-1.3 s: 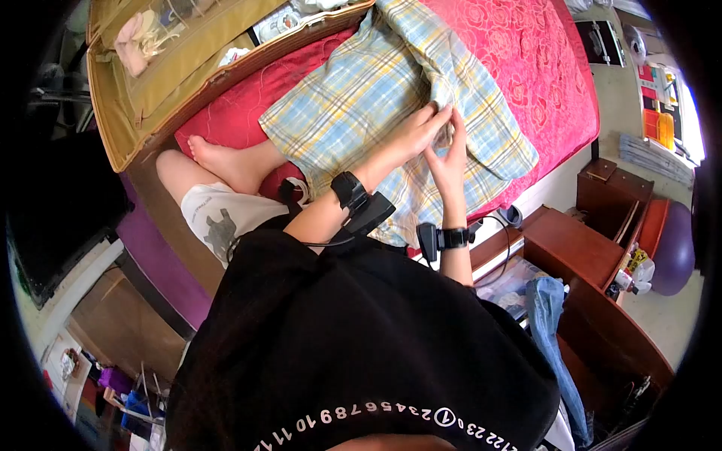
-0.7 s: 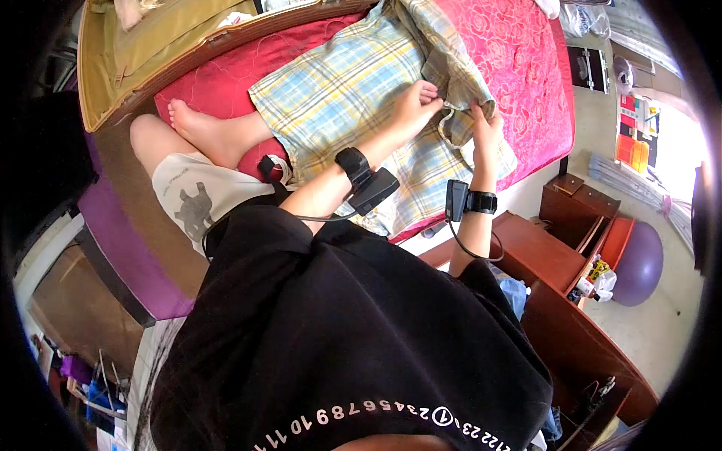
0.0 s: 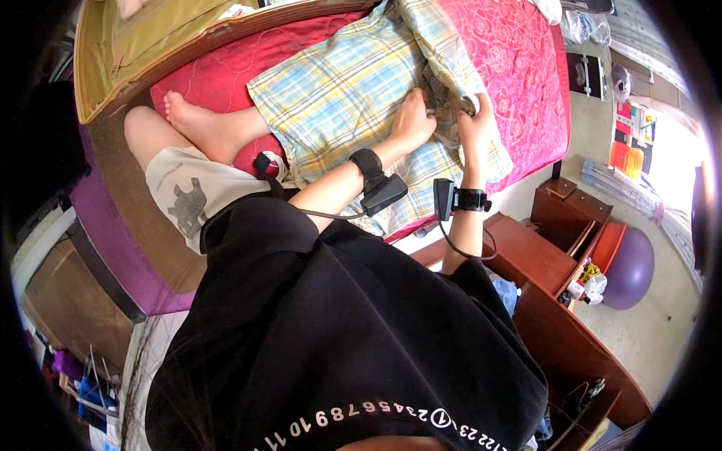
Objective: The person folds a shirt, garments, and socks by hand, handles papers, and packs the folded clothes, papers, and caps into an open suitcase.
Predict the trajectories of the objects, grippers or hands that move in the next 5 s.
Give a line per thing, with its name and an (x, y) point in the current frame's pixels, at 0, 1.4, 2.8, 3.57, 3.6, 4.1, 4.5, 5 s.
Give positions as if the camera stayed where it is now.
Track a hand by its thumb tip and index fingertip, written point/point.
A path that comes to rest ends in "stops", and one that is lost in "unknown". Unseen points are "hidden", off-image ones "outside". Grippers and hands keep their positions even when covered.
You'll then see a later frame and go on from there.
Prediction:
blue and yellow plaid shirt: (375, 110) (401, 122) (425, 119) (427, 122) (428, 121) (448, 110) (482, 107) (463, 110)
left hand: (427, 111)/(422, 98) (377, 119)/(377, 113) (419, 77)/(417, 60) (418, 4)/outside outside outside outside (384, 42)/(372, 28)
right hand: (462, 110)/(471, 95) (566, 444)/(598, 436) (451, 175)/(452, 171) (499, 161)/(516, 159) (498, 159)/(515, 156) (517, 165)/(518, 163) (556, 162)/(557, 165) (472, 195)/(477, 199)

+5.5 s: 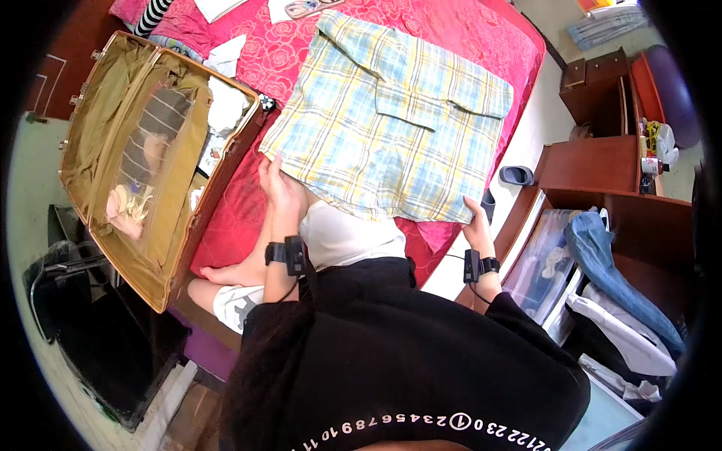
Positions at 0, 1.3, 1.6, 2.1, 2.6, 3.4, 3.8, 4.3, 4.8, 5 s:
blue and yellow plaid shirt: (393, 124) (391, 167) (399, 149) (400, 106) (401, 103) (397, 112) (399, 107) stops
left hand: (278, 156)/(276, 151) (302, 242)/(296, 227) (320, 185)/(307, 161) (366, 45)/(358, 43) (293, 84)/(276, 77) (287, 112)/(277, 118) (292, 79)/(282, 85) (305, 75)/(299, 85) (299, 87)/(298, 91) (300, 96)/(299, 97)
right hand: (468, 199)/(462, 192) (472, 251)/(465, 244) (498, 196)/(495, 200) (497, 128)/(490, 121) (492, 152)/(497, 155) (496, 172)/(494, 178) (502, 126)/(505, 131) (496, 123)/(490, 124) (496, 130)/(491, 132) (488, 150)/(486, 148)

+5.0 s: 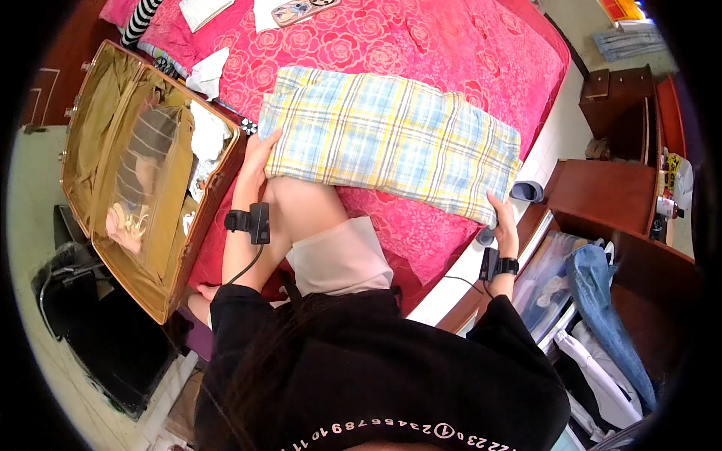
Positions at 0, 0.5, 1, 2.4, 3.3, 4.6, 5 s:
blue and yellow plaid shirt: (389, 138) (374, 190) (362, 199) (276, 283) (279, 278) (254, 300) (247, 287)
left hand: (281, 130)/(283, 126) (263, 236)/(265, 229) (291, 199)/(273, 182) (212, 324)/(208, 317) (217, 315)/(222, 302) (204, 332)/(199, 324) (207, 331)/(201, 330)
right hand: (492, 192)/(490, 186) (497, 201)/(500, 200) (379, 160)/(393, 133) outside (387, 216)/(399, 191) (296, 205)/(302, 193) (299, 191)/(306, 177)

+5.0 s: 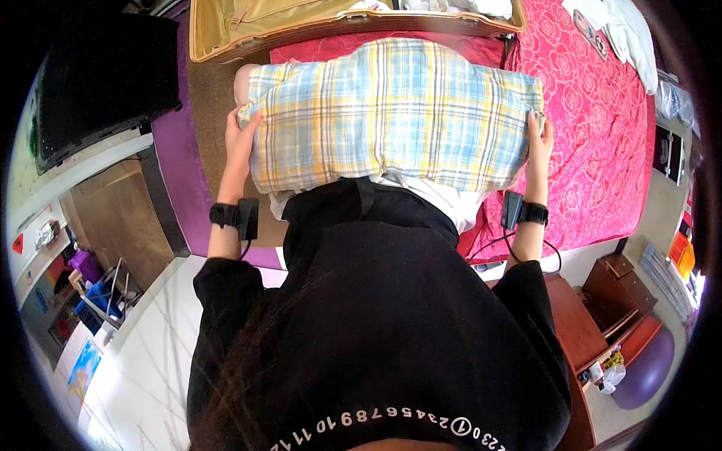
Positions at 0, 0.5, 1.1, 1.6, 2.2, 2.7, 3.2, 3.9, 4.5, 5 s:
blue and yellow plaid shirt: (393, 115) (390, 134) (393, 137) (400, 126) (400, 123) (396, 125) (382, 129) stops
left hand: (259, 111)/(242, 106) (254, 165)/(253, 154) (266, 130)/(258, 114) (386, 141)/(378, 120) (412, 170)/(397, 131) (407, 211)/(419, 174) (333, 195)/(330, 185) (318, 175)/(316, 166) (339, 169)/(336, 167) (312, 183)/(314, 190)
right hand: (530, 115)/(532, 111) (526, 169)/(522, 161) (532, 157)/(532, 150) (421, 157)/(426, 128) (416, 125)/(425, 97) (368, 100)/(372, 64) (325, 68)/(337, 56) (339, 60)/(349, 54) (335, 59)/(345, 55) (346, 50)/(348, 50)

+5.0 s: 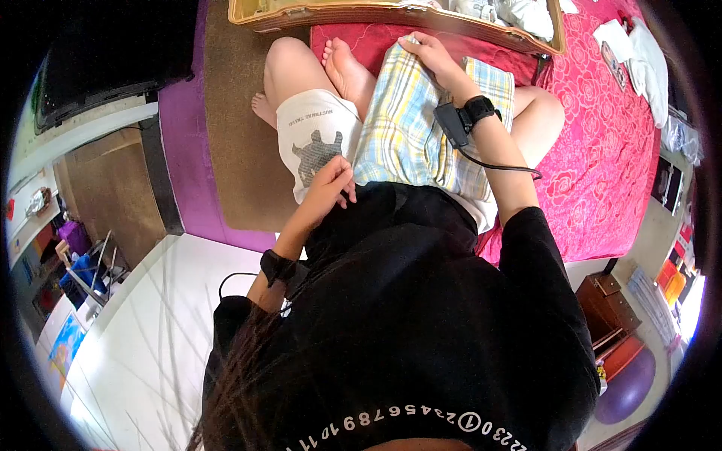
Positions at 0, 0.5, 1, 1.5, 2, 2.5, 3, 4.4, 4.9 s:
blue and yellow plaid shirt: (422, 126) (435, 123) (440, 123) (479, 122) (506, 125) (511, 144) (505, 146) (466, 169) (504, 139)
left hand: (351, 169)/(351, 176) (385, 101)/(357, 75) (382, 111)/(363, 83) (434, 118)/(421, 86) (519, 161)/(523, 146) (514, 93)/(508, 73) (528, 99)/(512, 94) (417, 128)/(405, 104) (466, 84)/(465, 55)
right hand: (400, 41)/(397, 41) (469, 72)/(481, 51) (456, 108)/(475, 82) (434, 119)/(442, 91) (491, 188)/(494, 167) (486, 193)/(481, 181) (500, 201)/(486, 190) (483, 152)/(488, 124) (489, 154)/(490, 111)

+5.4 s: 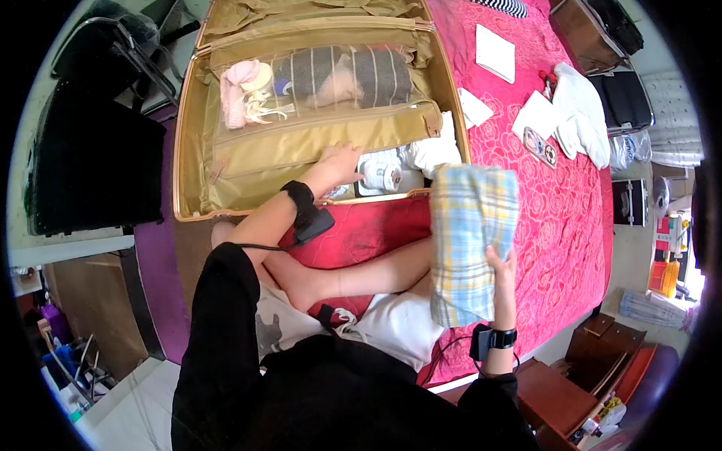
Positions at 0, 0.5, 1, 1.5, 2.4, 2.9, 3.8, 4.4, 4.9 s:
blue and yellow plaid shirt: (472, 242) (512, 153) (458, 130) (379, 98) (393, 124) (428, 98) stops
tan suitcase divider flap with mesh pocket: (322, 99) (326, 97) (328, 40) (338, 43) (331, 92) (320, 108) (313, 104) stops
rolled white socks with pink pattern: (337, 192) (337, 192) (337, 192) (337, 192) (337, 192) (337, 192) (337, 192) (315, 186) (345, 153)
rolled white socks with dark print: (381, 175) (381, 175) (381, 175) (381, 175) (381, 175) (381, 175) (375, 181) (334, 186) (375, 156)
left hand: (360, 176)/(355, 156) (343, 139)/(345, 132) (281, 30)/(273, 27) (270, 42)/(264, 40) (311, 117)/(311, 112) (328, 165)/(325, 168) (295, 195)/(291, 195) (294, 191)/(289, 192) (298, 178)/(298, 176)
right hand: (486, 249)/(492, 232) (531, 163)/(537, 152) (492, 139)/(490, 107) (390, 108)/(381, 101) (429, 117)/(428, 103) (393, 169)/(394, 154) (377, 175)/(380, 167) (323, 198)/(326, 177) (359, 162)/(369, 154)

